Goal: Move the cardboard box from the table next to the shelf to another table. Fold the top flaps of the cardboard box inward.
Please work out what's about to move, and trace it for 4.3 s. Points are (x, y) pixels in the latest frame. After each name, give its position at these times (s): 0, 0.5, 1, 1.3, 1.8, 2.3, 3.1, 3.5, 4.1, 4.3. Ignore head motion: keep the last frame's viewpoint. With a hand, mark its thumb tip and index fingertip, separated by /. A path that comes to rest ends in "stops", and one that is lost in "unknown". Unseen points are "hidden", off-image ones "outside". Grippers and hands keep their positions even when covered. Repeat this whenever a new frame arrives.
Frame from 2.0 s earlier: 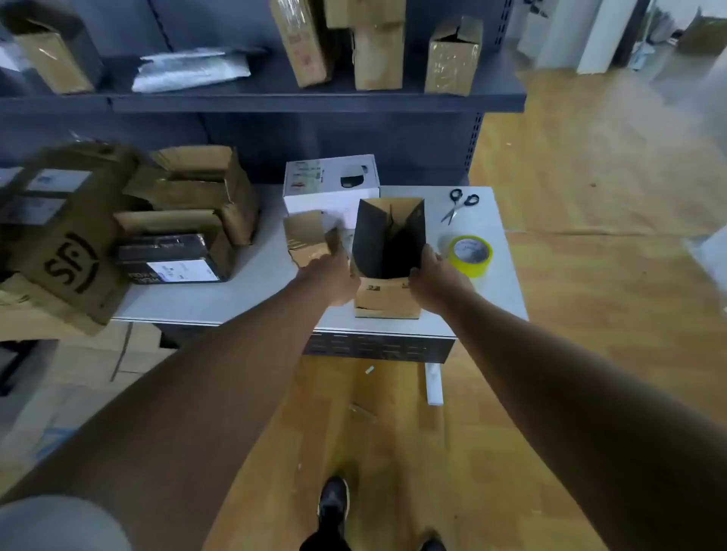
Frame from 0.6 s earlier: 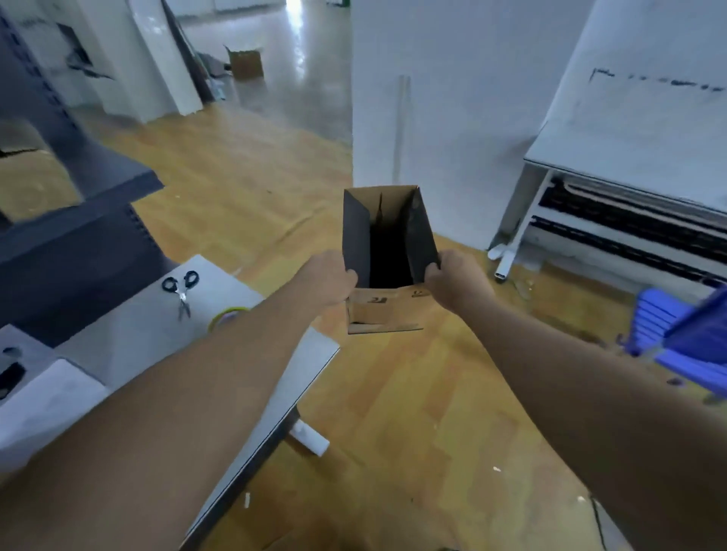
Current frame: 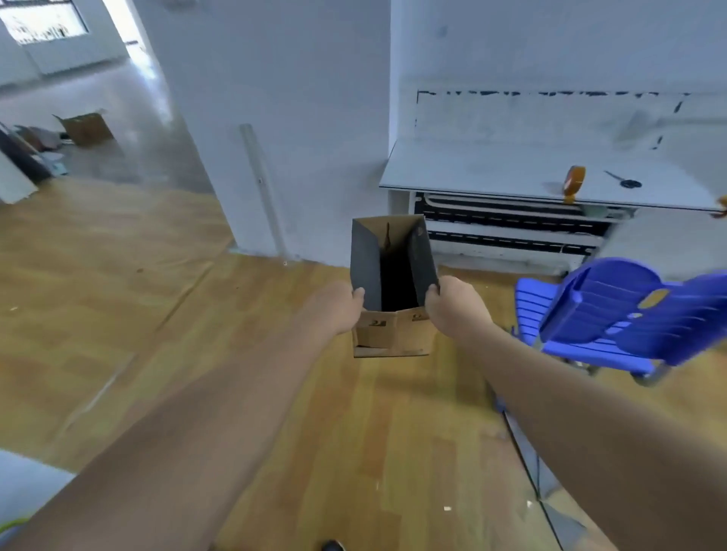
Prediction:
open brown DELI glassware cardboard box: (392, 289) (409, 208) (460, 165) (489, 147) (497, 126) (519, 116) (556, 117) (556, 126) (565, 146) (569, 148)
left hand: (358, 285)/(344, 312) (384, 202)/(375, 215) (441, 162)/(433, 170) (473, 140)/(466, 151) (483, 121)/(478, 128) (504, 111)/(497, 121) (544, 116)/(541, 119) (546, 119)/(547, 127) (555, 128)/(546, 136) (560, 131)/(552, 126)
right hand: (434, 286)/(432, 301) (442, 209)/(443, 224) (486, 168)/(486, 176) (511, 149)/(511, 154) (519, 125)/(520, 133) (538, 114)/(538, 120) (569, 120)/(571, 123) (570, 124)/(571, 131) (586, 138)/(582, 142) (590, 139)/(586, 143)

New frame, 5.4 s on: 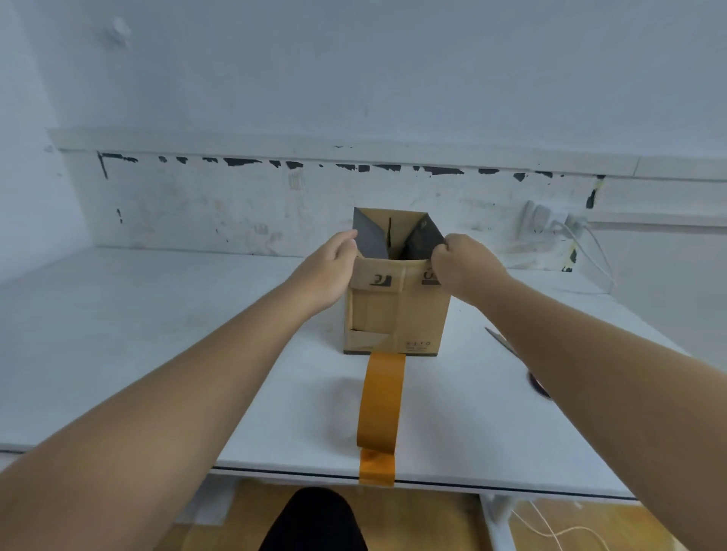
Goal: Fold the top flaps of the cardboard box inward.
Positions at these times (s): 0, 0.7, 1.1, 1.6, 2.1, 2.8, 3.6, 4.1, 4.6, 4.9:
left hand: (350, 236)/(354, 227) (361, 259)/(381, 255) (394, 264)/(407, 260) (419, 268)/(430, 263) (416, 272)/(426, 269) (414, 287)/(425, 265) (418, 276)/(425, 267) (415, 267)/(426, 267) (403, 259)/(418, 231) (349, 391)/(364, 388)
right hand: (442, 258)/(441, 271) (406, 238)/(395, 234) (414, 271)/(415, 273) (424, 275)/(428, 270) (420, 273)/(424, 273) (414, 291)/(425, 272) (421, 277)/(426, 270) (420, 271)/(424, 273) (432, 267)/(418, 251) (436, 334)/(400, 308)

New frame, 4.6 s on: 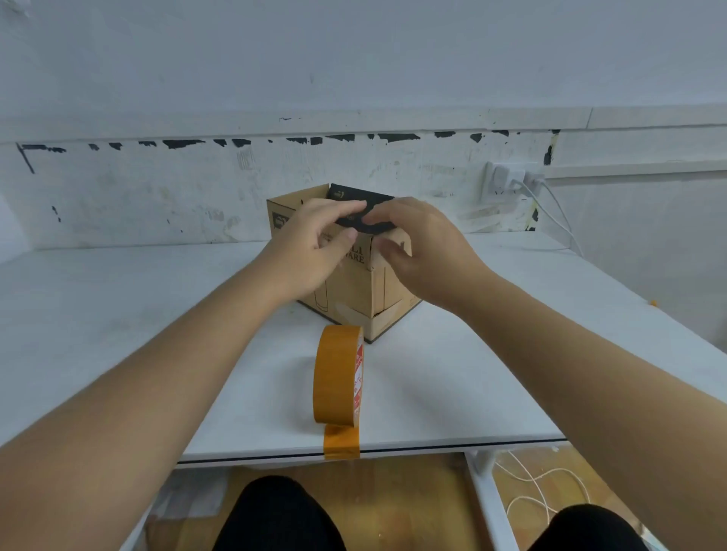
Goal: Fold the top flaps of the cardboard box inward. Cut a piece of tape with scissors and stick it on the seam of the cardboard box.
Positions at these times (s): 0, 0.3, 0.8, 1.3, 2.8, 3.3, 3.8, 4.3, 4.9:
black-handled scissors: (490, 328) (490, 328) (490, 328) (490, 328) (490, 328) (493, 324) (501, 336) (486, 470) (459, 500)
left hand: (351, 228)/(365, 197) (284, 368)/(301, 363) (341, 457)/(352, 459) (341, 463)/(353, 490) (345, 478)/(358, 505) (343, 479)/(355, 513) stops
right hand: (382, 234)/(367, 219) (387, 301)/(348, 278) (342, 349)/(331, 321) (350, 342)/(336, 328) (471, 329)/(451, 313) (502, 332)/(514, 328) (517, 342)/(546, 347) (522, 498)/(512, 488) (489, 537)/(485, 506)

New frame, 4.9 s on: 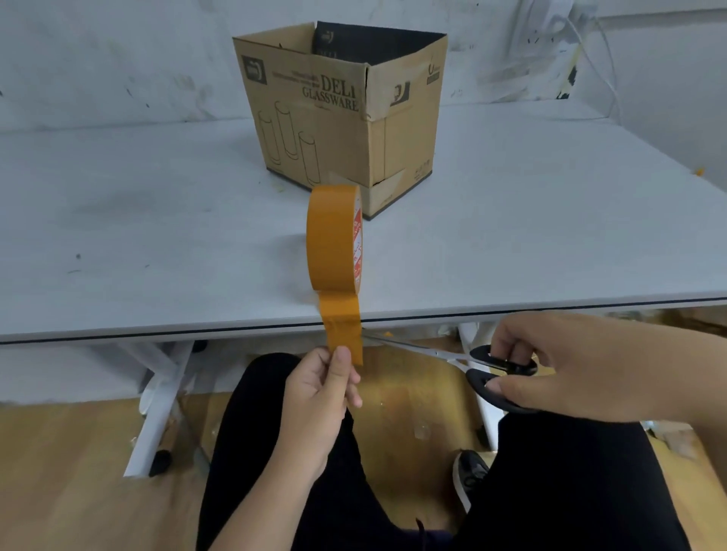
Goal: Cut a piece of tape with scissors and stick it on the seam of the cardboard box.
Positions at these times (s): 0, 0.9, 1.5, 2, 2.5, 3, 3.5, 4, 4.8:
black-handled scissors: (460, 359) (424, 344) (418, 339) (417, 338) (421, 347) (456, 301) (483, 211) (449, 246) (445, 238)
small piece of orange tape: hidden hidden hidden hidden (343, 359) (294, 382) (316, 315) (366, 179) (363, 105)
left hand: (346, 348)/(359, 376) (363, 360)/(362, 374) (358, 360)/(359, 372) (356, 362)/(354, 373) (356, 361)/(355, 375) (310, 393)/(303, 397) (283, 337)/(312, 313) (353, 190)/(365, 173) (356, 87)/(360, 71)
right hand: (490, 387)/(487, 365) (438, 349)/(458, 338) (435, 344)/(449, 333) (431, 342)/(453, 339) (435, 347)/(455, 342) (497, 310)/(490, 295) (510, 221)/(514, 214) (474, 232)/(468, 225) (378, 91)/(367, 125)

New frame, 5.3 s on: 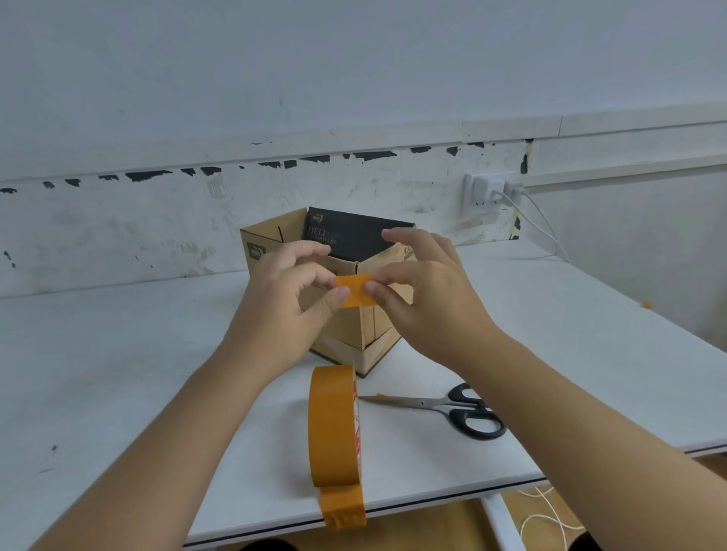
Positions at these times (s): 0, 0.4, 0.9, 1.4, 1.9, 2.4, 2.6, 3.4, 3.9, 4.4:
left hand: (344, 290)/(339, 292) (348, 285)/(345, 291) (344, 278)/(341, 285) (351, 278)/(330, 246) (352, 292)/(342, 249) (356, 270)/(360, 257) (348, 269)/(355, 259) (352, 288)/(355, 259) (345, 266)/(357, 258) (352, 294)/(357, 256)
right hand: (370, 283)/(366, 287) (370, 278)/(370, 294) (367, 278)/(370, 294) (365, 275)/(382, 279) (364, 293)/(379, 279) (362, 268)/(364, 256) (359, 265)/(360, 261) (360, 290)/(363, 262) (358, 272)/(359, 261) (360, 296)/(364, 261)

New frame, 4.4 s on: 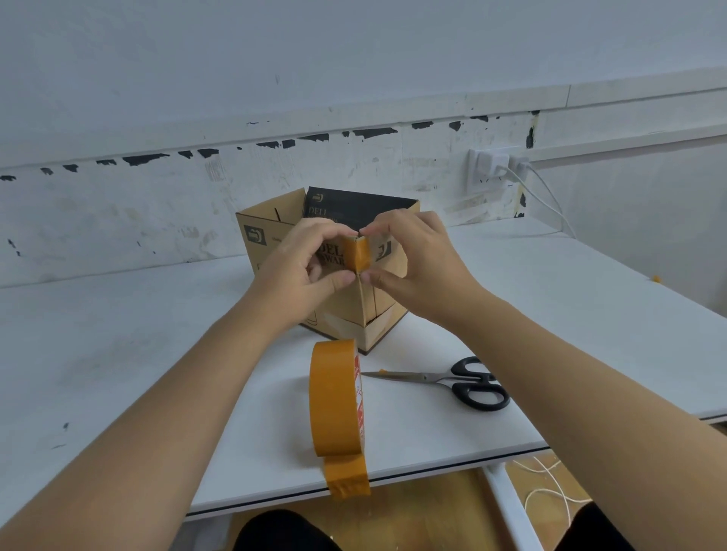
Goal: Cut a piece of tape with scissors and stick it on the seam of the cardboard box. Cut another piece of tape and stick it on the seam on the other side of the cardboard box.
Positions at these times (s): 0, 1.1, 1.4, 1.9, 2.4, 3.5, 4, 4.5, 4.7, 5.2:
orange tape roll: (337, 398) (337, 398) (337, 398) (327, 402) (335, 399) (323, 409) (315, 395) (319, 391) (314, 393) (320, 402)
left hand: (352, 271)/(357, 232) (350, 274)/(358, 232) (296, 292)/(291, 243) (360, 529)/(363, 502) (352, 491)/(367, 506) outside outside (343, 497)/(357, 513) (344, 494)/(353, 513) (343, 513)/(360, 528)
right hand: (361, 273)/(364, 237) (365, 271)/(362, 237) (394, 299)/(368, 242) (323, 422)/(343, 427) (323, 440)/(345, 444) (324, 451)/(338, 458) (323, 440)/(348, 444) (320, 441)/(338, 440) (319, 442)/(330, 432) (395, 391)/(384, 384)

